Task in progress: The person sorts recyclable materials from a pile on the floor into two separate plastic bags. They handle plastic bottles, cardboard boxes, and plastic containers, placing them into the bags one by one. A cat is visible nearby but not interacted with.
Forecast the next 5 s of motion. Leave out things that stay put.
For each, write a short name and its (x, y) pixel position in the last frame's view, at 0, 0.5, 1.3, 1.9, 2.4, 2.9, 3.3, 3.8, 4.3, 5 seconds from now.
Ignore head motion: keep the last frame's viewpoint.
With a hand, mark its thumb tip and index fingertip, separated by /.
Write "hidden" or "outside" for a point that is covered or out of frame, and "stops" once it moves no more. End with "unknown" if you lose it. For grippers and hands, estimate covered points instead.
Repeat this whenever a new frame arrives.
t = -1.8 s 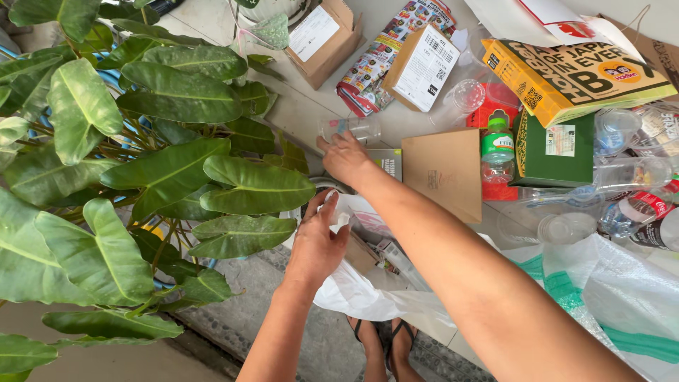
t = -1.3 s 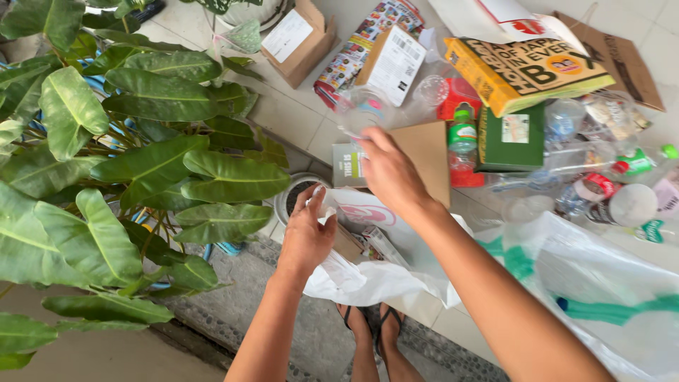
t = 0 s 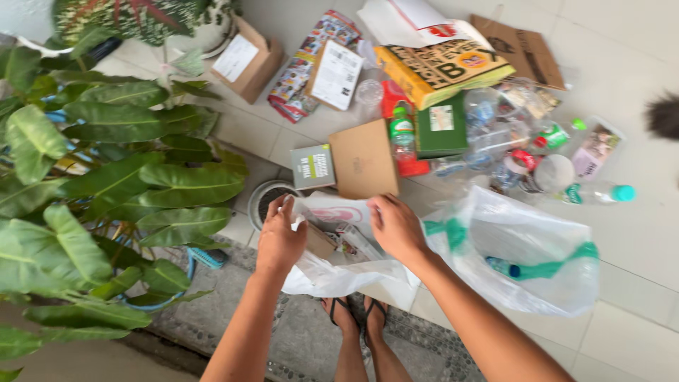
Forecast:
white plastic bag with red logo: (348, 253) (327, 249) (344, 250) (350, 248) (345, 251) (351, 249) (353, 257) (350, 248) (349, 251) (350, 254)
small grey carton: (313, 167) (308, 172) (323, 195) (319, 255) (321, 257) (321, 257) (321, 257) hidden hidden hidden
yellow HokBen box: (443, 71) (443, 71) (443, 71) (443, 71) (443, 71) (443, 71) (443, 71) (443, 71) (437, 73) (470, 95)
left hand: (303, 222)/(290, 196) (296, 221)/(285, 195) (288, 224)/(283, 197) (300, 240)/(295, 199) (300, 239)/(292, 203) (300, 249)/(292, 205) (298, 257)/(284, 209) (299, 237)/(298, 204) (304, 235)/(301, 197) (301, 233)/(307, 216)
right hand: (374, 211)/(372, 205) (333, 188)/(315, 157) (350, 207)/(353, 166) (330, 265)/(336, 252) (393, 210)/(406, 199) (423, 240)/(428, 215) (419, 240)/(425, 216) (438, 145)/(437, 146) (426, 88)/(425, 90) (473, 133)/(466, 130)

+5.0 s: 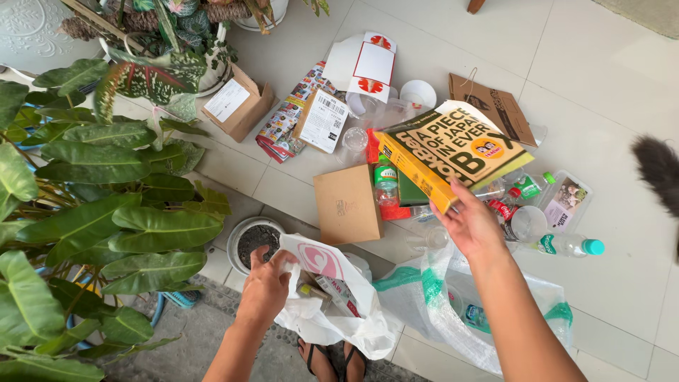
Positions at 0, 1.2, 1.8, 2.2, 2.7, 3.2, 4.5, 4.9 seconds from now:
white plastic bag with red logo: (334, 299) (335, 291) (351, 297) (340, 296) (345, 303) (349, 301) stops
yellow HokBen box: (453, 151) (320, 301) (312, 295) (307, 282) (320, 289) (331, 291) stops
dark green box: (412, 191) (412, 191) (412, 191) (412, 191) (412, 191) (412, 191) (426, 175) (428, 177)
left hand: (284, 276)/(291, 258) (283, 281)/(284, 250) (292, 284)/(292, 258) (284, 275)/(284, 247) (292, 274)/(292, 257) (294, 280)/(289, 259) (315, 254)/(309, 239) (317, 255)/(310, 241)
right hand: (457, 182)/(450, 178) (364, 327)/(351, 299) (336, 297)/(328, 275) (335, 291)/(331, 264) (365, 313)/(354, 291) (372, 283)/(374, 245) (427, 190)/(424, 200) (428, 194)/(425, 202)

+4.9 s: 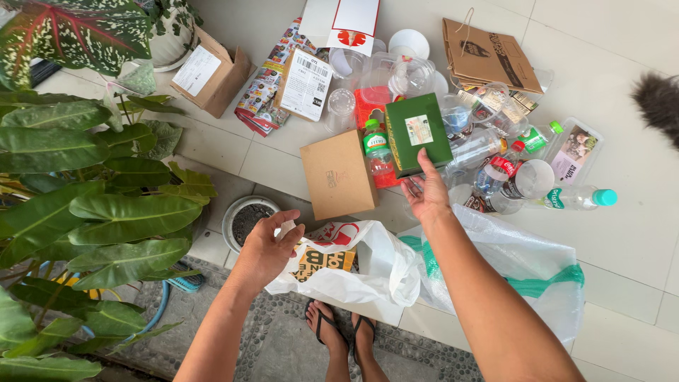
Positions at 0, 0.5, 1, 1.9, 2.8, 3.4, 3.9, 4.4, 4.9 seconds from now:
white plastic bag with red logo: (345, 271) (345, 273) (349, 242) (336, 269) (321, 260) (338, 263) (352, 262) (348, 262) (350, 257)
dark green box: (419, 134) (413, 139) (348, 277) (305, 254) (305, 254) (305, 254) (305, 254) (305, 254) hidden
small bottle with green label and cap: (377, 146) (377, 146) (377, 146) (377, 146) (334, 161) (492, 212) (453, 258) (445, 262) (445, 262)
clear plastic bottle: (475, 147) (475, 147) (475, 147) (475, 147) (475, 147) (475, 147) (475, 147) (475, 147) (459, 158)
left hand: (303, 228)/(297, 215) (298, 233)/(294, 217) (273, 247)/(284, 230) (272, 261)/(272, 230) (273, 211)/(275, 188) (303, 205)/(305, 190) (310, 205)/(310, 190) (309, 202)/(310, 189) (318, 197)/(318, 184)
right hand: (422, 153)/(420, 162) (423, 164)/(414, 166) (387, 281)/(376, 264) (373, 271)/(371, 261) (334, 177)/(353, 140) (475, 234)/(509, 188) (446, 278)/(476, 253) (480, 206)/(485, 202) (424, 174)/(477, 135)

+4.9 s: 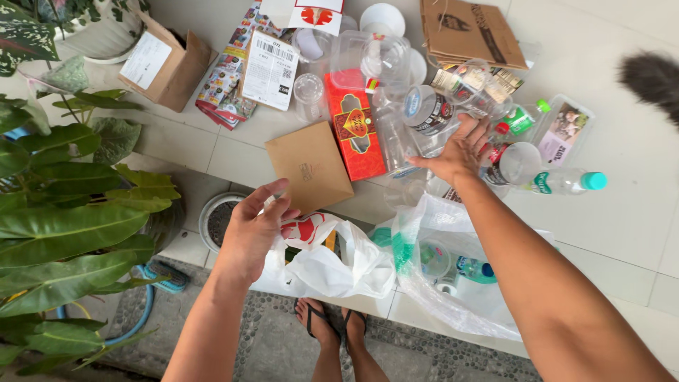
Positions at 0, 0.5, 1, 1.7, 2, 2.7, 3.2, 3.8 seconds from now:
clear plastic bottle: (443, 143) (488, 169) (461, 270) hidden hidden hidden hidden hidden
Coca-Cola bottle: (491, 151) (491, 151) (491, 151) (484, 148) (510, 174) hidden hidden hidden
large clear plastic cup: (473, 83) (473, 83) (473, 83) (473, 83) (473, 83) (473, 83) (473, 83) (488, 82)
left hand: (286, 199)/(289, 183) (285, 201)/(288, 186) (284, 202)/(286, 188) (282, 197)/(285, 183) (280, 197)/(285, 184) (286, 189)/(292, 179) (300, 163)/(301, 157) (300, 162)/(303, 156)
right hand: (410, 161)/(464, 116) (460, 202)/(512, 153) (490, 246)/(502, 233) (461, 156)/(505, 159) (506, 218)/(516, 186) (460, 242)/(463, 218) (453, 154)/(453, 136) (479, 129)/(478, 120)

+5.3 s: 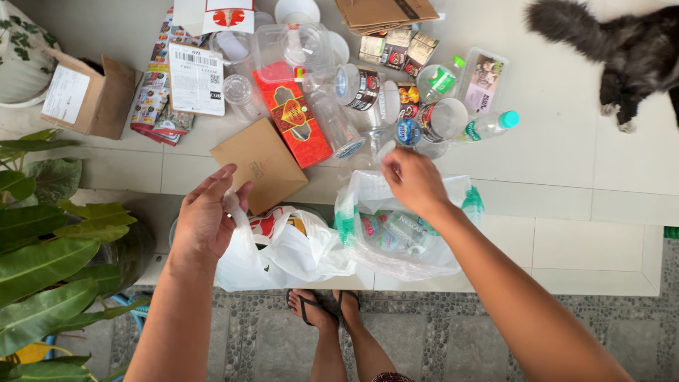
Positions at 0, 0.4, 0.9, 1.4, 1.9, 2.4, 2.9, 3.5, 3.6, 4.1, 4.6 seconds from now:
white plastic bag with red logo: (286, 250) (281, 247) (280, 249) (271, 253) (268, 257) (266, 256) (262, 250) (267, 253) (267, 252) stops
clear plastic tub: (359, 172) (359, 172) (335, 176) (372, 186) (386, 239) hidden hidden hidden hidden hidden hidden
plastic cup with brown label: (392, 157) (392, 157) (392, 157) (392, 157) (392, 157) (392, 157) (384, 167) (396, 154) (404, 155) (371, 245) (371, 245)
left hand: (227, 176)/(234, 167) (231, 172)/(236, 163) (228, 174)/(234, 165) (205, 191)/(215, 180) (208, 196)/(217, 184) (208, 191)/(217, 180) (205, 184)/(216, 172) (213, 185)/(223, 172) (213, 185)/(223, 174) (217, 187)/(226, 175) (222, 183)/(230, 172)
right hand: (385, 170)/(389, 165) (345, 168)/(364, 141) (349, 175)/(351, 152) (413, 191)/(411, 155) (417, 239)/(427, 204) (402, 166)/(406, 154) (400, 165)/(386, 164) (413, 144)/(404, 141) (427, 150)/(417, 145) (417, 240)/(407, 228) (399, 176)/(397, 170)

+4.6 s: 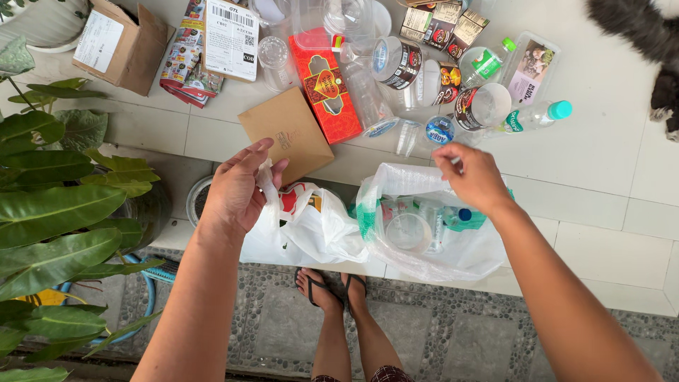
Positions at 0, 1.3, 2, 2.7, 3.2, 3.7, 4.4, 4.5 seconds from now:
white plastic bag with red logo: (304, 225) (311, 223) (297, 234) (294, 228) (293, 227) (289, 236) (273, 220) (272, 219)
small ribbed clear cup: (407, 138) (414, 127) (442, 237) hidden hidden hidden hidden hidden
water cup with blue lid: (441, 131) (441, 131) (441, 131) (434, 133) (460, 139) (421, 215) hidden hidden
left hand: (263, 152)/(270, 143) (274, 141)/(281, 133) (242, 166)/(250, 155) (235, 159)/(245, 151) (238, 167)/(242, 155) (236, 182)/(237, 167) (197, 242)/(178, 209) (202, 250)/(198, 216)
right hand: (439, 164)/(436, 158) (431, 111)/(433, 112) (453, 249)/(448, 236) (444, 153)/(437, 120) (446, 160)/(472, 110) (421, 246)/(429, 196) (347, 160)/(332, 136) (349, 159)/(332, 134)

